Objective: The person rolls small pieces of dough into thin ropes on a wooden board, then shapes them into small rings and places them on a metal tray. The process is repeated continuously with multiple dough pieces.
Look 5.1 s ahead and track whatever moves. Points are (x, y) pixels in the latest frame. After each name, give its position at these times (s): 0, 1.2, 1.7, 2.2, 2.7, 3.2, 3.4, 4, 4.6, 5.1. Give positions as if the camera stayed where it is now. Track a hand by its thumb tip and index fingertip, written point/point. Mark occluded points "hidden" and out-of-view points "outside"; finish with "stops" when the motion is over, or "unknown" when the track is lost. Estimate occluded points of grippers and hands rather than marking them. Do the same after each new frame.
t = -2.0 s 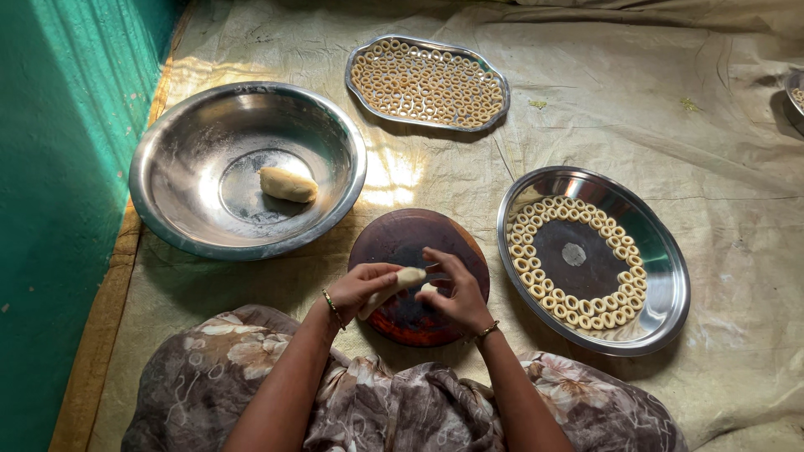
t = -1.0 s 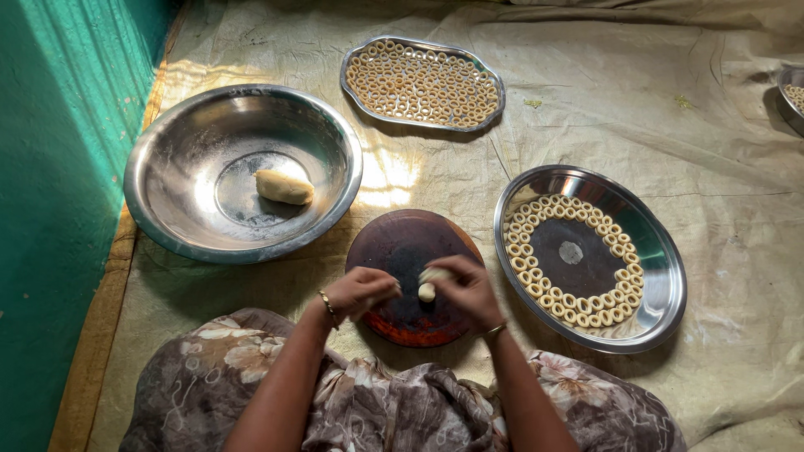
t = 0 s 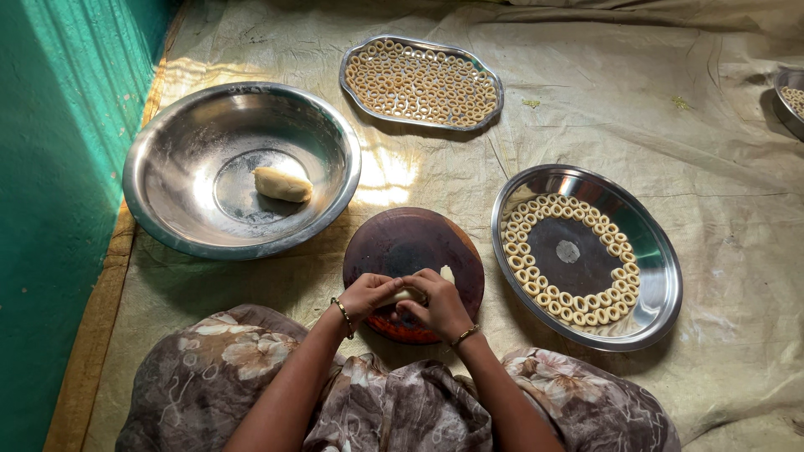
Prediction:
dough piece: (400, 296) (356, 270) (346, 260) (358, 275) (365, 266) (373, 265) (355, 258) (328, 233) (310, 207) (283, 208)
small dough ball: hidden (456, 281) (467, 271) (462, 282) (475, 273) (452, 273) (463, 265) (465, 270) hidden hidden
left hand: (402, 283)/(409, 294) (346, 240)/(356, 271) (337, 241)/(359, 244) (346, 240)/(363, 262) (356, 250)/(362, 254) (368, 252)/(372, 256) (338, 241)/(367, 253) (324, 229)/(325, 228) (354, 248)/(350, 232) (422, 290)/(422, 266)
right hand: (400, 306)/(400, 281) (469, 249)/(463, 281) (484, 254)/(457, 257) (485, 251)/(459, 266) (501, 252)/(480, 256) (449, 264)/(456, 255) (476, 252)/(455, 254) (467, 252)/(462, 253) (458, 279)/(458, 264) (439, 283)/(439, 261)

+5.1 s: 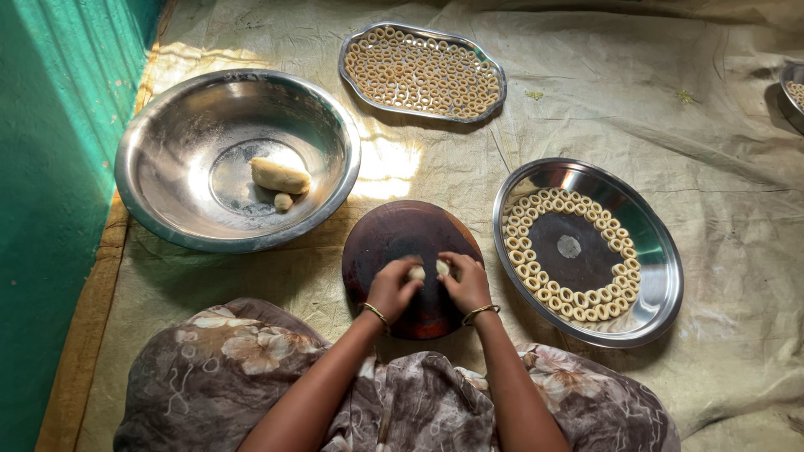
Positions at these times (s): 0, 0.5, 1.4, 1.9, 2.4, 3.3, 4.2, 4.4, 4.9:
dough piece: (442, 267) (426, 277) (442, 266) (426, 267) (370, 295) (448, 296) (378, 291) (369, 297) (414, 276)
small dough ball: (416, 272) (397, 292) (293, 206) stops
left hand: (421, 284)/(421, 260) (402, 254)/(412, 268) (357, 225)/(352, 214) (380, 244)/(381, 236) (362, 242)/(369, 232) (405, 295)/(450, 282) (362, 259)/(390, 249) (349, 244)/(356, 239) (367, 249)/(352, 244)
right hand: (438, 277)/(438, 255) (401, 281)/(405, 254) (431, 261)/(438, 251) (430, 274)/(428, 251) (379, 301)/(386, 273) (486, 251)/(489, 231) (413, 288)/(407, 264) (397, 296)/(385, 280) (425, 256)/(431, 235)

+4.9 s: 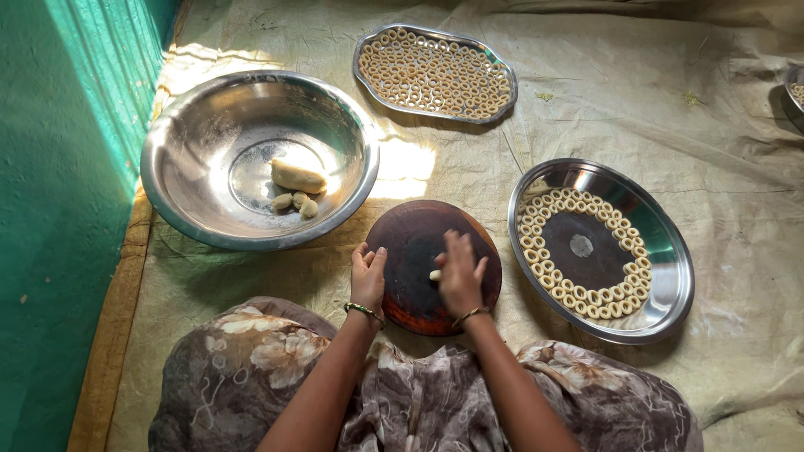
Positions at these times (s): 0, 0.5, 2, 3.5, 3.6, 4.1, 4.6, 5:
dough piece: (438, 275) (433, 288) (449, 280) (428, 232) (428, 220) (429, 263) (443, 264) (414, 253)
left hand: (384, 246)/(367, 241) (397, 260)/(366, 251) (395, 262)/(367, 247) (384, 268)/(372, 252) (385, 269)/(373, 253) (386, 266)/(367, 253) (458, 286)/(432, 246) (471, 240)/(446, 208)
right hand: (442, 255)/(446, 233) (417, 297)/(437, 261) (410, 304)/(424, 263) (412, 207)/(427, 178) (417, 187)/(435, 161) (406, 272)/(421, 236) (496, 259)/(509, 245) (509, 232)/(520, 223)

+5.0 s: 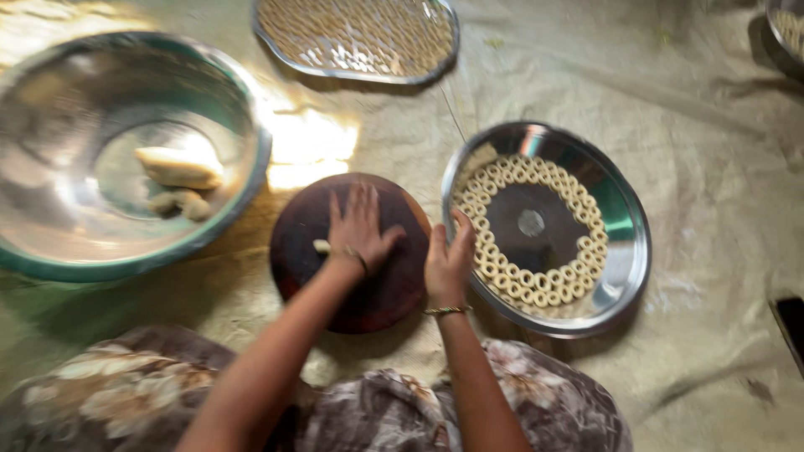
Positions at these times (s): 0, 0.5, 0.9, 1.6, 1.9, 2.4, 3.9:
dough piece: (334, 249) (341, 260) (349, 301) (348, 235) (348, 284) (365, 247) (348, 213)
left hand: (402, 229)/(372, 188) (412, 275)/(396, 223) (412, 351)/(400, 291) (425, 237)/(413, 189) (411, 334)/(408, 272) (380, 252)/(363, 204) (347, 174)/(324, 131)
right hand: (438, 224)/(455, 210) (441, 218)/(458, 204) (445, 224)/(464, 209) (454, 224)/(468, 207) (446, 227)/(458, 210) (439, 224)/(451, 207) (422, 223)/(434, 207)

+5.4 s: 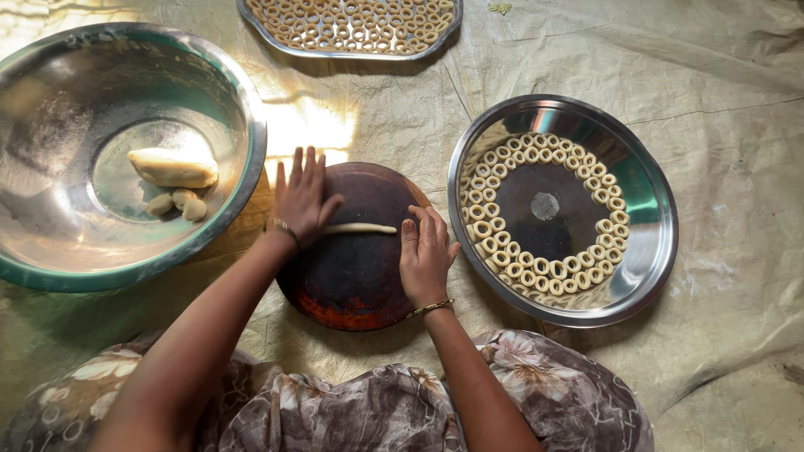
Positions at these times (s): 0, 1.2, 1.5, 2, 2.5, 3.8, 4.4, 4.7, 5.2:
dough piece: (349, 227) (359, 261) (356, 223) (365, 272) (369, 296) (376, 284) (370, 229) (369, 266) (372, 268)
left hand: (344, 198)/(322, 155) (415, 264)/(392, 214) (405, 198)/(387, 151) (423, 303)/(406, 242) (417, 350)/(407, 291) (405, 316)/(387, 260) (393, 201)/(366, 158) (404, 283)/(386, 233) (380, 282)/(362, 234)
right hand: (408, 221)/(409, 211) (468, 205)/(462, 190) (469, 203)/(465, 189) (463, 206)/(456, 196) (472, 209)/(465, 199) (457, 211)/(455, 202) (451, 212)/(444, 206) (449, 215)/(441, 210) (443, 219)/(437, 213)

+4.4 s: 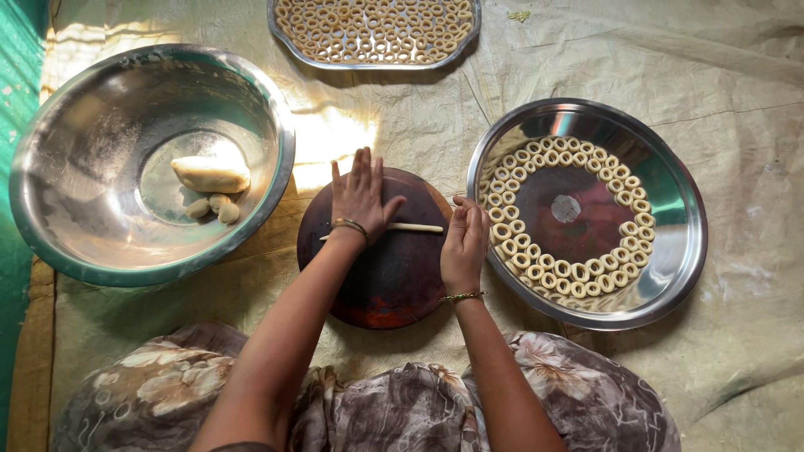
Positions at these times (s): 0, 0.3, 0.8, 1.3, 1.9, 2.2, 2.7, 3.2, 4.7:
dough piece: (383, 226) (383, 262) (386, 265) (380, 221) (379, 282) (376, 264) (374, 228) (377, 283) (374, 272)
left hand: (405, 199)/(379, 158) (417, 279)/(399, 230) (393, 278)/(376, 232) (377, 182)/(357, 143) (393, 323)/(374, 260) (404, 269)/(381, 223) (396, 196)/(373, 153) (406, 321)/(396, 264) (438, 295)/(409, 236)
right hand: (460, 208)/(454, 202) (459, 210)/(452, 206) (454, 215)/(449, 210) (442, 213)/(436, 209) (442, 218)/(439, 214) (441, 215)/(438, 212) (438, 212)/(433, 208) (443, 214)/(440, 210) (489, 197)/(512, 184)

